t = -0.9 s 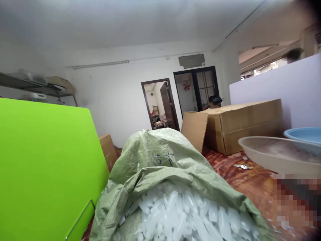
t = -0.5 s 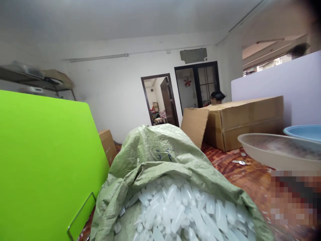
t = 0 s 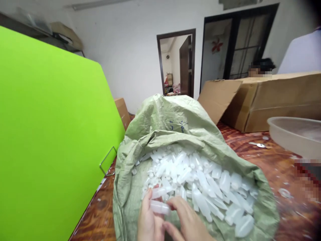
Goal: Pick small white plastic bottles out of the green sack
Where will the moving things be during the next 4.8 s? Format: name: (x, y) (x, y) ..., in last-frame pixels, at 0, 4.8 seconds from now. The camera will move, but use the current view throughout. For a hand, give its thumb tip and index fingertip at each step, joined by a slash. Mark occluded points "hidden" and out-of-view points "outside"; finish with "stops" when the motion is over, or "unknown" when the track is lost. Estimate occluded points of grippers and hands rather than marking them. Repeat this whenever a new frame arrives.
left hand: (153, 191)/(155, 188) (138, 161)/(135, 155)

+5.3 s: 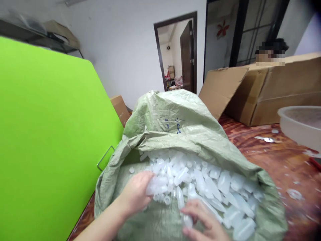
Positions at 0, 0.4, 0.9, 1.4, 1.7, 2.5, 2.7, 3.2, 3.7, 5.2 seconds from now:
bunch of small white plastic bottles: (157, 185) (177, 231) (179, 233) (175, 232) (173, 234) (169, 240) (167, 237) (168, 231) (156, 223) (152, 236)
left hand: (147, 191)/(155, 177) (168, 234)/(176, 223) (169, 239)/(177, 225) (166, 239)/(174, 225) outside/(171, 228) outside/(170, 235) outside/(169, 229) (165, 236)/(168, 219) (165, 232)/(158, 209) outside/(159, 218)
right hand: (185, 226)/(181, 211) (197, 237)/(186, 231) (192, 227)/(194, 237) (189, 237)/(188, 234) outside/(182, 233) (175, 230)/(184, 237) (173, 219)/(180, 236) (182, 224)/(193, 239) outside (153, 226)/(145, 219)

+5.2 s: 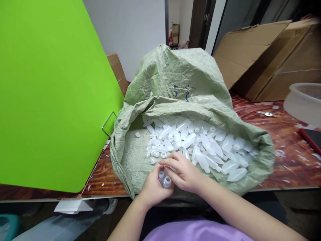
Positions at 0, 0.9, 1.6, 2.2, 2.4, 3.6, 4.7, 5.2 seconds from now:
bunch of small white plastic bottles: (165, 178) (168, 183) (169, 184) (169, 181) (167, 178) (166, 172) (171, 174) (171, 173)
left hand: (171, 186)/(168, 168) (170, 193)/(172, 166) (170, 194)/(172, 164) (170, 191)/(171, 166) (169, 186)/(165, 163) (167, 178)/(161, 157) stops
right hand: (167, 171)/(159, 166) (176, 176)/(178, 176) (179, 182)/(175, 177) (176, 176)/(176, 178) (175, 159)/(171, 160) (174, 183)/(172, 179) (176, 185)/(175, 181) (176, 185)/(177, 185)

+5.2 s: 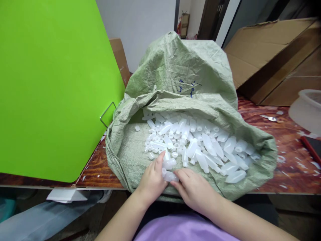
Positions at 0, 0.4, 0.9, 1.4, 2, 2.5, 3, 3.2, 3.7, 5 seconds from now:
bunch of small white plastic bottles: (169, 170) (166, 169) (165, 171) (166, 176) stops
left hand: (164, 175)/(163, 153) (163, 178)/(157, 151) (167, 177)/(153, 149) (168, 180)/(155, 149) (169, 184)/(154, 148) (169, 185)/(154, 148) (168, 186)/(154, 148) (169, 186)/(154, 147) (168, 186)/(154, 147) (169, 182)/(156, 146)
right hand: (174, 182)/(175, 182) (180, 158)/(178, 158) (173, 168)/(170, 165) (167, 176)/(166, 176) (165, 172)/(162, 170) (165, 176)/(158, 168) (164, 174)/(161, 168) (163, 171)/(164, 169) (164, 173)/(158, 171) (165, 172)/(160, 171)

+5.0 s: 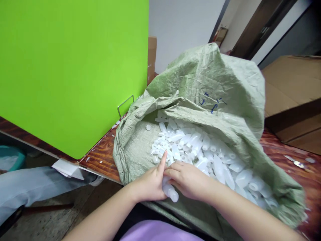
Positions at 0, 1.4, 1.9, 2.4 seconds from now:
small translucent bottle cap: hidden (201, 178) (189, 208) (194, 207)
right hand: (169, 181)/(163, 178) (200, 183)/(198, 173) (188, 215)/(183, 204) (192, 211)/(185, 203)

